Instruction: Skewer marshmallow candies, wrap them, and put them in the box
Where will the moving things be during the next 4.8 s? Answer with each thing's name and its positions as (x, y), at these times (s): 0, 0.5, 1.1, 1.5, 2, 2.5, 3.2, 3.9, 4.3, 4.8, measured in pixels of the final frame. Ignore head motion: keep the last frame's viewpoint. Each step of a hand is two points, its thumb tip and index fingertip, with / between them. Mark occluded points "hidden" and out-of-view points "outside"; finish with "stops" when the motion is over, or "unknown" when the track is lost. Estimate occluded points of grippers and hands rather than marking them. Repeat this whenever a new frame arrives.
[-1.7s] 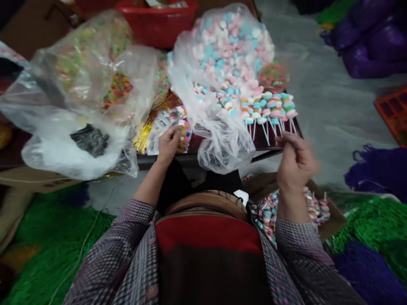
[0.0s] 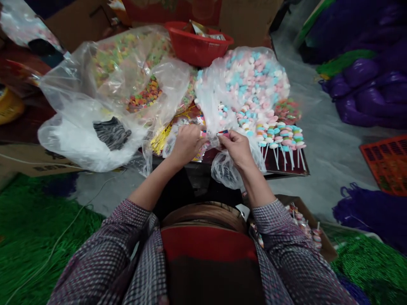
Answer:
pastel marshmallow skewer: (298, 137) (298, 137) (298, 137) (298, 137) (297, 134) (274, 140) (240, 149) (243, 151) (246, 153) (242, 155)
clear printed candy wrapper: (213, 136) (214, 143) (218, 151) (221, 150) (217, 142) (212, 141) (207, 142) (212, 145) (213, 146) (222, 149)
left hand: (207, 138)/(204, 134) (204, 139)/(200, 148) (212, 145)/(207, 151) (215, 143)/(209, 155) (207, 136)/(199, 147) (201, 133)/(199, 144) (195, 134)/(194, 146) (201, 137)/(198, 146) (203, 134)/(197, 147) (207, 136)/(202, 146)
right hand: (217, 134)/(220, 139) (221, 143)/(223, 152) (228, 146)/(228, 152) (235, 146)/(233, 155) (286, 143)/(280, 144) unknown

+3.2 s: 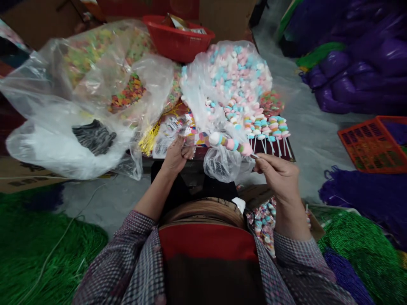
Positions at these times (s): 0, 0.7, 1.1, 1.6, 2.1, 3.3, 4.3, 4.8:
pastel marshmallow skewer: (230, 144) (233, 146) (236, 148) (232, 150) (225, 152) (196, 133) (206, 130) (202, 130)
clear printed candy wrapper: (196, 139) (202, 142) (203, 143) (212, 145) (219, 151) (197, 136) (206, 129) (202, 129)
left hand: (183, 132)/(184, 144) (189, 135)/(188, 144) (192, 132)/(187, 146) (196, 133)/(191, 144) (198, 130)/(202, 135) (213, 140)/(209, 131) (220, 155)/(216, 161) (224, 138)/(221, 129)
right hand: (255, 158)/(251, 156) (256, 160)/(252, 157) (260, 160)/(257, 158) (259, 161)/(255, 159) (249, 163)/(245, 161) (215, 166)/(208, 163) (221, 161)/(215, 145) (216, 162)/(210, 157)

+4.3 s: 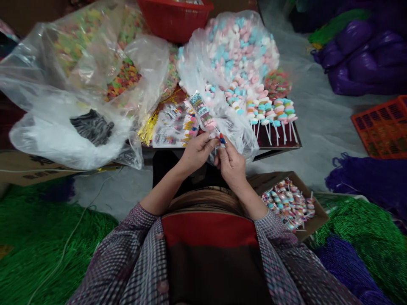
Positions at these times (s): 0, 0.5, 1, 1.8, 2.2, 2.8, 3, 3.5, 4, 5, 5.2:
pastel marshmallow skewer: (203, 114) (200, 116) (212, 123) (196, 118) (108, 111) (109, 117) (112, 118) (119, 120) (118, 121) (126, 109) (126, 108)
clear printed candy wrapper: (203, 114) (199, 114) (212, 121) (196, 118) (107, 110) (108, 116) (110, 116) (118, 119) (117, 119) (126, 108) (125, 107)
left hand: (219, 140)/(216, 147) (222, 121)/(220, 113) (227, 148)/(223, 159) (196, 141)/(191, 149) (125, 125)/(135, 136) (121, 126)/(134, 136) (122, 127)/(135, 136) (130, 129)/(138, 137) (127, 130)/(136, 137) (135, 120)/(141, 123) (136, 120)/(141, 124)
right hand: (220, 147)/(214, 131) (215, 148)/(209, 144) (249, 135)/(234, 131) (186, 124)/(191, 121) (157, 119)/(162, 125) (169, 117)/(168, 119) (165, 117)/(164, 119) (162, 113)/(161, 117) (156, 123)/(154, 124) (159, 108)/(159, 111) (163, 106)/(163, 110)

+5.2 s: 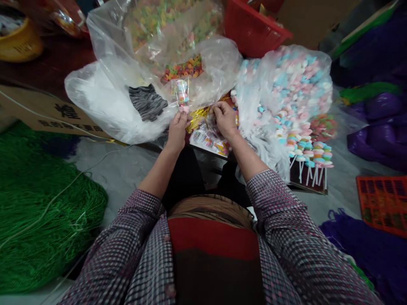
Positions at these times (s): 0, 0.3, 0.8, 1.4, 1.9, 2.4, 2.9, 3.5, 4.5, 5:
pastel marshmallow skewer: (182, 96) (183, 97) (208, 119) (230, 122) (234, 121) (236, 129) (241, 123) (259, 150) (250, 125) (250, 126)
clear printed candy wrapper: (182, 94) (183, 95) (208, 118) (231, 121) (234, 120) (236, 128) (242, 122) (260, 149) (251, 123) (250, 124)
gold twist tie: (206, 109) (221, 112) (228, 125) (227, 134) (227, 134) (229, 140) (225, 136) (243, 158) (238, 142) (243, 146)
left hand: (185, 109)/(189, 115) (188, 111)/(190, 123) (216, 120)/(209, 131) (232, 128)/(222, 140) (226, 133)/(224, 142) unknown
right hand: (214, 106)/(211, 110) (225, 104)/(224, 106) (242, 117)/(233, 119) (230, 133)/(223, 131) (232, 139)/(228, 140) (234, 140)/(229, 142) (237, 142)/(232, 146) (244, 157)/(243, 145) (241, 144)/(237, 146) (244, 148)/(242, 153)

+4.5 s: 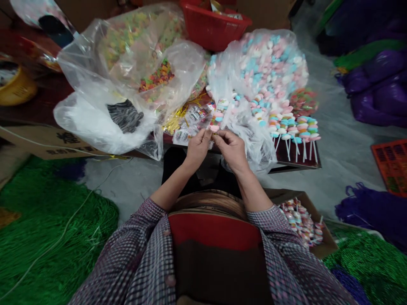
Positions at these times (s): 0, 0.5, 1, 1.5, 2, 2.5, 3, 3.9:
pastel marshmallow skewer: (219, 114) (216, 116) (210, 115) (210, 121) (217, 138) (216, 128) (231, 134) hidden
clear printed candy wrapper: (219, 113) (216, 114) (210, 113) (210, 120) (217, 137) (216, 126) (230, 133) hidden
gold twist tie: (212, 133) (215, 135) (217, 129) (212, 135) (215, 141) (218, 148) (240, 147) hidden
left hand: (213, 128)/(209, 140) (218, 133)/(217, 121) (200, 119)/(215, 151) (207, 123)/(206, 152) (220, 145)/(222, 146) (217, 127)/(215, 147) (240, 152)/(239, 154) (204, 116)/(201, 115)
right hand: (214, 134)/(212, 137) (216, 137)/(216, 143) (218, 127)/(220, 135) (219, 134)/(214, 140) (220, 138)/(219, 146) (224, 141)/(221, 146) (245, 148)/(240, 151) (291, 187)/(287, 180)

